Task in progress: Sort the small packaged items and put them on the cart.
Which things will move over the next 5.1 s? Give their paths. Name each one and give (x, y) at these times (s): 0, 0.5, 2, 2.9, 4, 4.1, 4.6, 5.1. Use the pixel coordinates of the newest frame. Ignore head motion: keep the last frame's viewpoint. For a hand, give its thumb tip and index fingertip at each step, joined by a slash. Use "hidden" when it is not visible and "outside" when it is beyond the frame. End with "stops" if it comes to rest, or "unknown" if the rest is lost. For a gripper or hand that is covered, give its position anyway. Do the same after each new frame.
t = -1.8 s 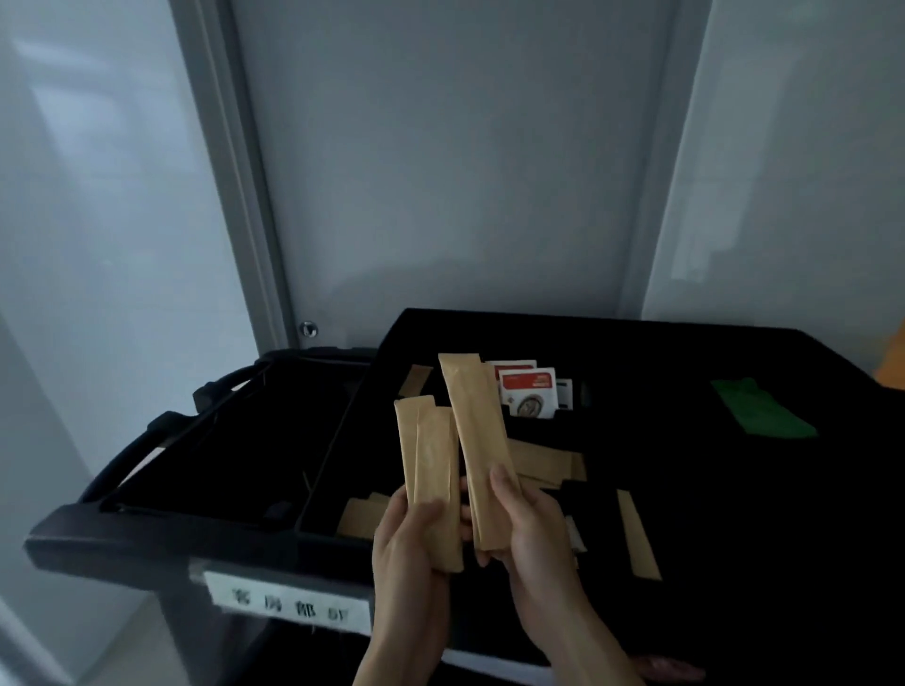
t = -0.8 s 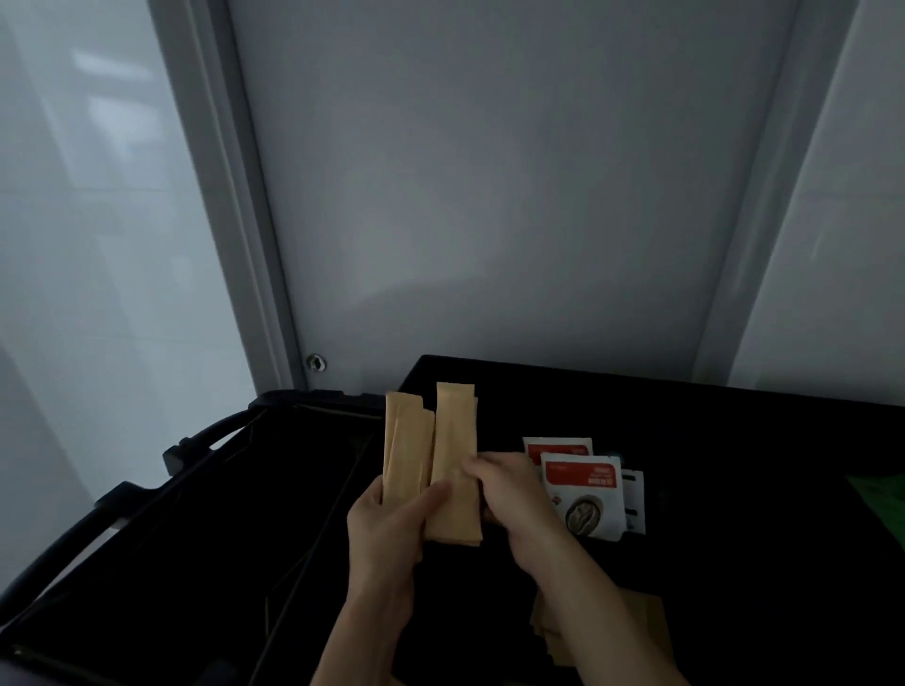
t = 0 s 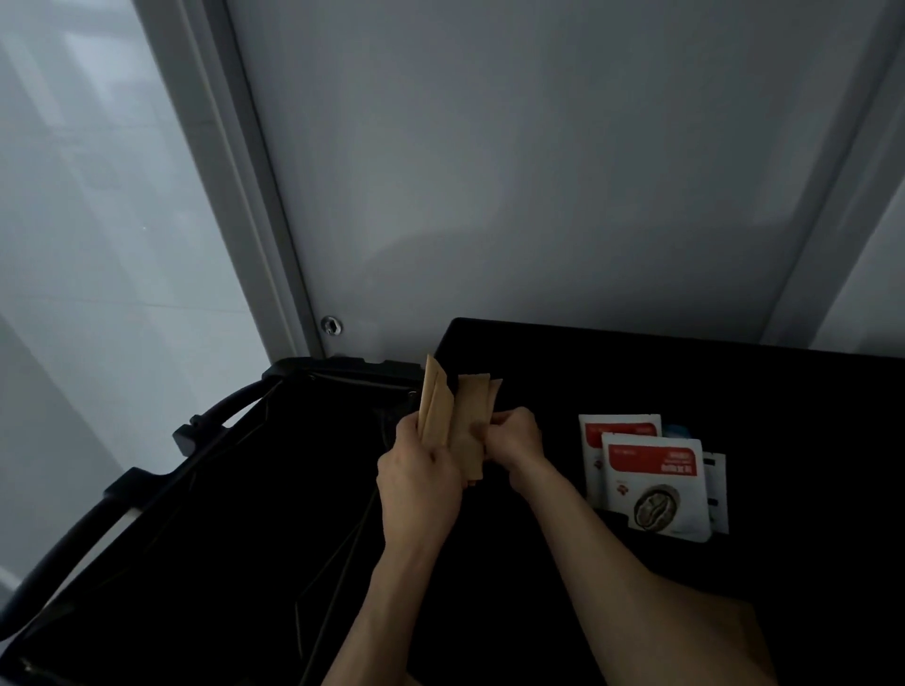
bundle of long narrow brown packets: (436, 409) (441, 400) outside outside outside outside outside hidden
left hand: (430, 441)/(434, 415) (437, 438)/(444, 408) outside outside outside outside unknown
right hand: (473, 426)/(478, 424) (457, 435)/(464, 439) outside outside outside outside unknown

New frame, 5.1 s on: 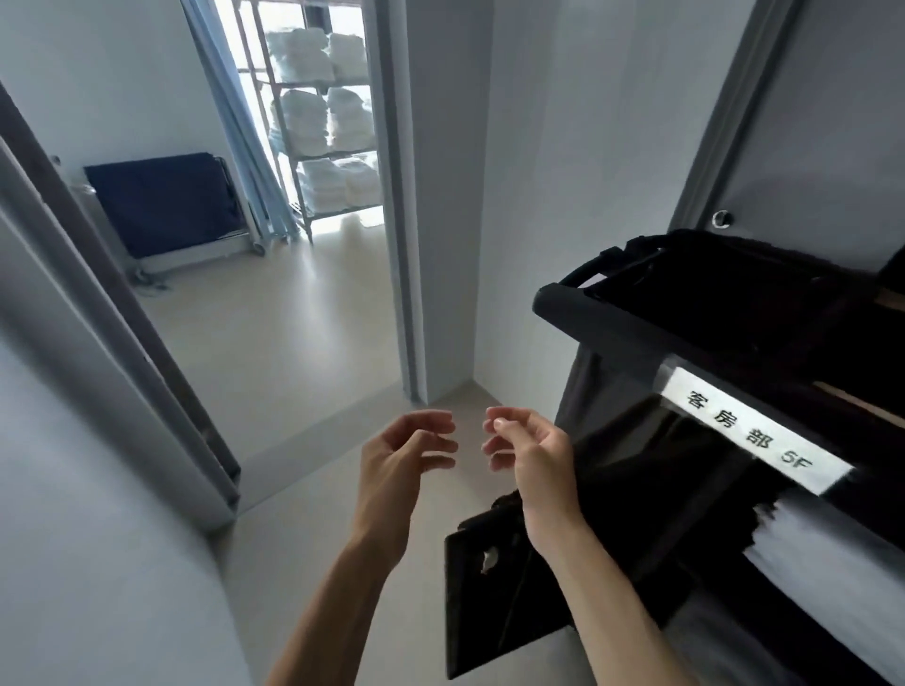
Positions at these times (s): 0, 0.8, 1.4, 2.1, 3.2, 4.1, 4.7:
left hand: (426, 440)/(450, 424) (279, 321)/(290, 311) (238, 243)/(246, 234) (231, 180)/(237, 174) (278, 121)/(282, 116) (332, 103)/(334, 99) (386, 107)/(388, 104)
right hand: (498, 423)/(485, 416) (348, 313)/(340, 308) (300, 239)/(291, 235) (283, 170)/(276, 168) (305, 123)/(300, 120) (350, 104)/(347, 103) (402, 110)/(400, 108)

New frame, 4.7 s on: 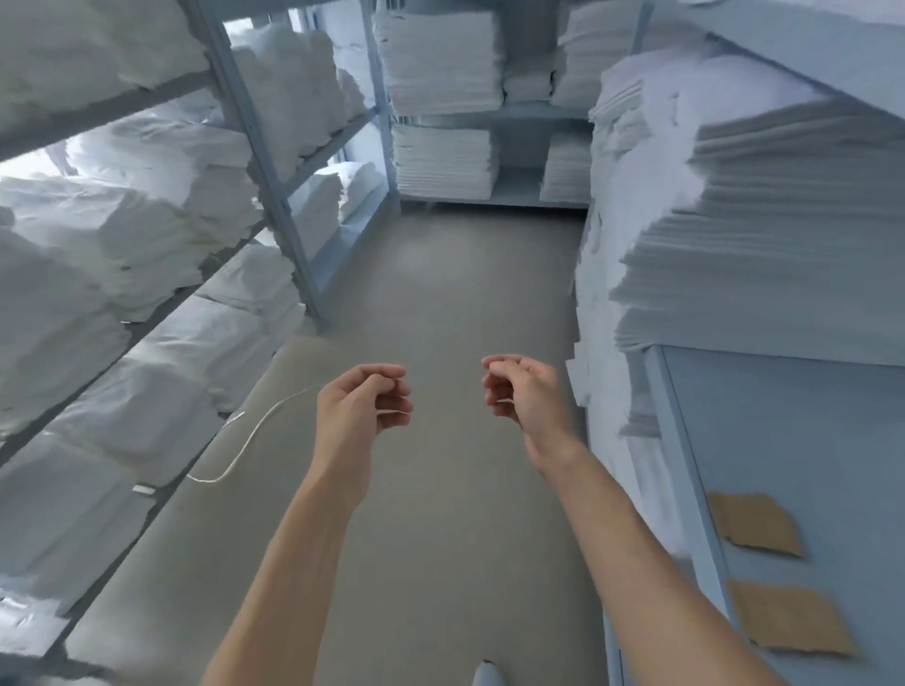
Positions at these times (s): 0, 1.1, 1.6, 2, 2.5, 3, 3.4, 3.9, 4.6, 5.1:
stack of wide brown sachets: (755, 522) (755, 522) (755, 522) (760, 523) (758, 543) (769, 531) (788, 482) (782, 424) (661, 485) (387, 511)
stack of wide brown sachets: (792, 618) (792, 618) (792, 618) (799, 616) (780, 609) (800, 611) (810, 534) (810, 467) (625, 479) (265, 538)
left hand: (385, 391)/(402, 378) (678, 339)/(692, 346) (763, 472)/(749, 473) (751, 509)/(742, 481) (727, 524)/(728, 496) (743, 520)/(758, 528) (760, 478)/(787, 506) (774, 411)/(779, 428) (626, 457)/(637, 483) (355, 460)/(345, 495)
right hand: (494, 369)/(482, 367) (717, 381)/(711, 381) (787, 545)/(779, 542) (782, 603)/(804, 652) (760, 593)/(780, 635) (789, 579)/(792, 609) (802, 506)/(804, 523) (803, 441)/(816, 452) (619, 474)/(667, 501) (250, 519)/(248, 558)

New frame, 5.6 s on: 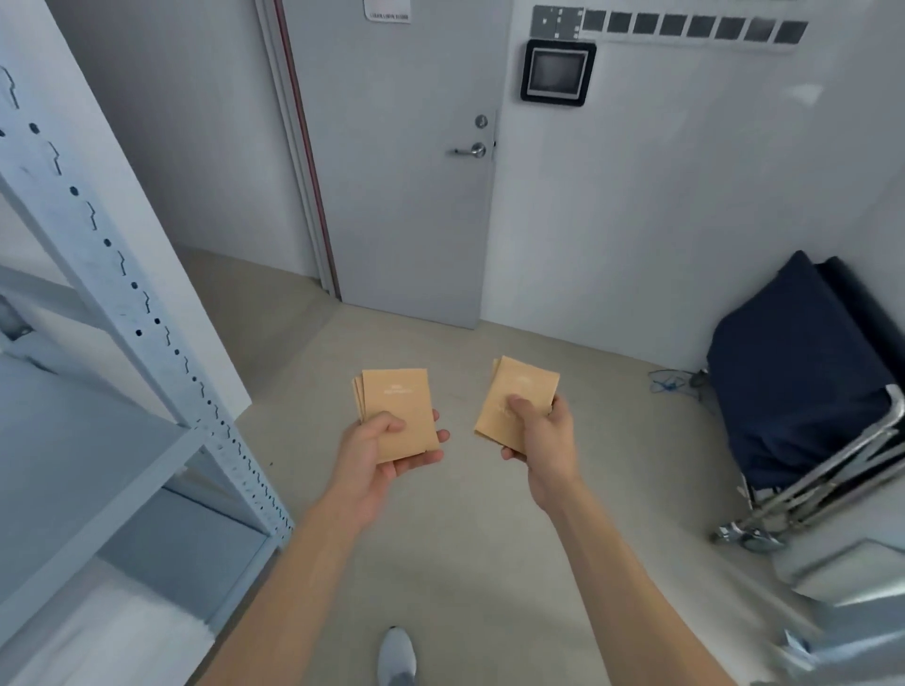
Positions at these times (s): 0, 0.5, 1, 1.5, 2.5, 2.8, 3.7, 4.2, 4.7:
stack of wide brown sachets: (397, 413) (371, 292) (381, 225) (362, 165) (266, 120) (249, 110) (167, 87) (132, 80) (102, 69)
stack of wide brown sachets: (516, 405) (456, 289) (437, 231) (409, 165) (299, 113) (278, 107) (192, 83) (159, 80) (122, 62)
left hand: (403, 425)/(419, 406) (373, 295)/(385, 287) (384, 226)/(393, 224) (367, 165)/(368, 164) (269, 118)/(271, 121) (253, 112)/(255, 114) (170, 86)/(173, 87) (134, 80)/(135, 80) (105, 69)/(103, 70)
right hand: (508, 397)/(519, 388) (447, 282)/(460, 281) (432, 225)/(438, 227) (404, 161)/(404, 168) (295, 111)/(295, 115) (276, 107)/(276, 111) (192, 84)/(190, 86) (158, 80)/(157, 83) (122, 63)/(120, 63)

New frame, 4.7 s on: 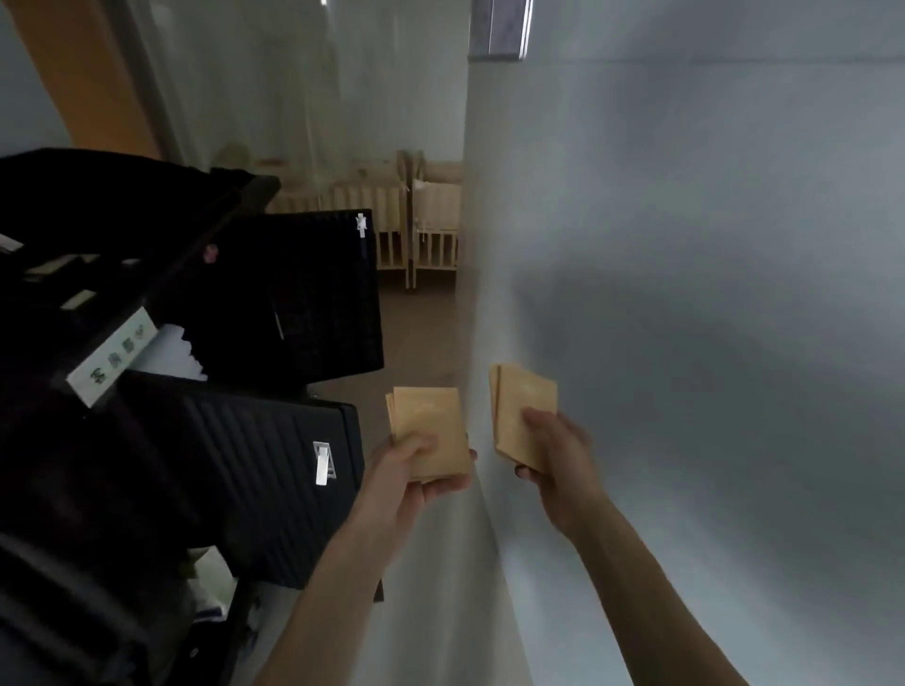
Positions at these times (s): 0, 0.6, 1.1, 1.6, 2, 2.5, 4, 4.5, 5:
stack of wide brown sachets: (428, 431) (406, 285) (329, 258) (308, 236) (276, 218) (178, 192) (10, 246) (0, 268) (3, 257)
stack of wide brown sachets: (525, 416) (454, 282) (369, 238) (333, 218) (301, 201) (194, 182) (56, 249) (75, 300) (79, 304)
left hand: (435, 439)/(438, 420) (413, 289)/(414, 284) (336, 257)/(336, 258) (313, 236)/(311, 237) (280, 215)/(278, 219) (186, 189)/(180, 189) (29, 247)/(6, 244) (19, 268)/outside (21, 259)/(4, 257)
right hand: (521, 416)/(515, 413) (454, 283)/(451, 283) (369, 239)/(370, 238) (332, 218)/(329, 219) (299, 200)/(294, 202) (194, 182)/(186, 185) (50, 250)/(40, 252) (63, 298)/(63, 309) (66, 286)/(45, 293)

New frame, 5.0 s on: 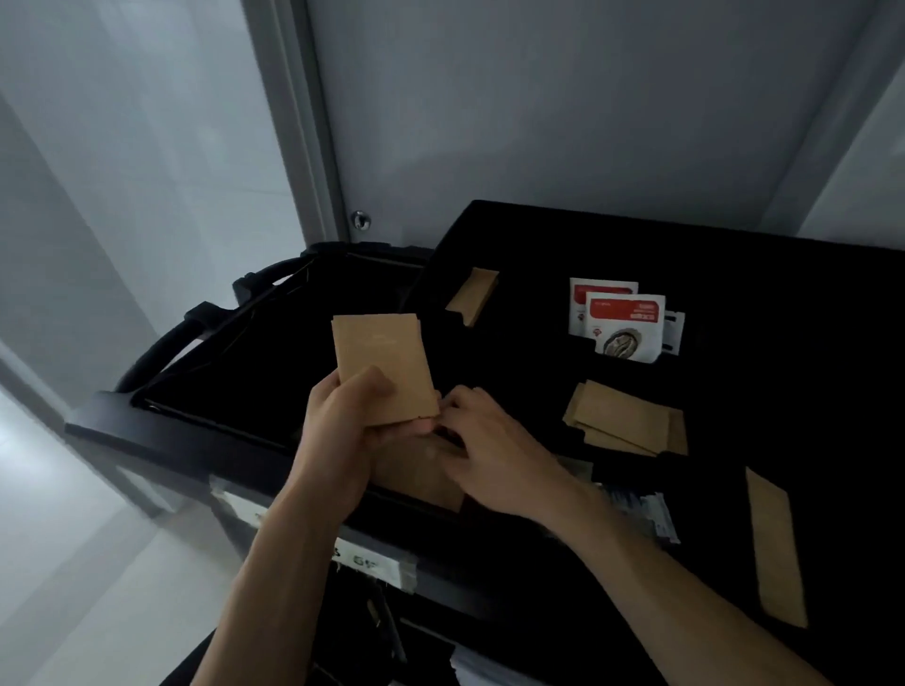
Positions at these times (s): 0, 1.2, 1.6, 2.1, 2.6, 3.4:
stack of wide brown sachets: (385, 368) (630, 401) (610, 415) (604, 418) (601, 415) (594, 416)
left hand: (391, 385)/(405, 367) (609, 383)/(627, 327) (601, 421)/(599, 383) (595, 420)/(603, 387) (598, 416)/(590, 393) (587, 414)/(580, 367)
right hand: (428, 442)/(417, 424) (658, 379)/(647, 361) (642, 400)/(635, 393) (619, 423)/(623, 399) (618, 432)/(617, 399) (620, 431)/(619, 400)

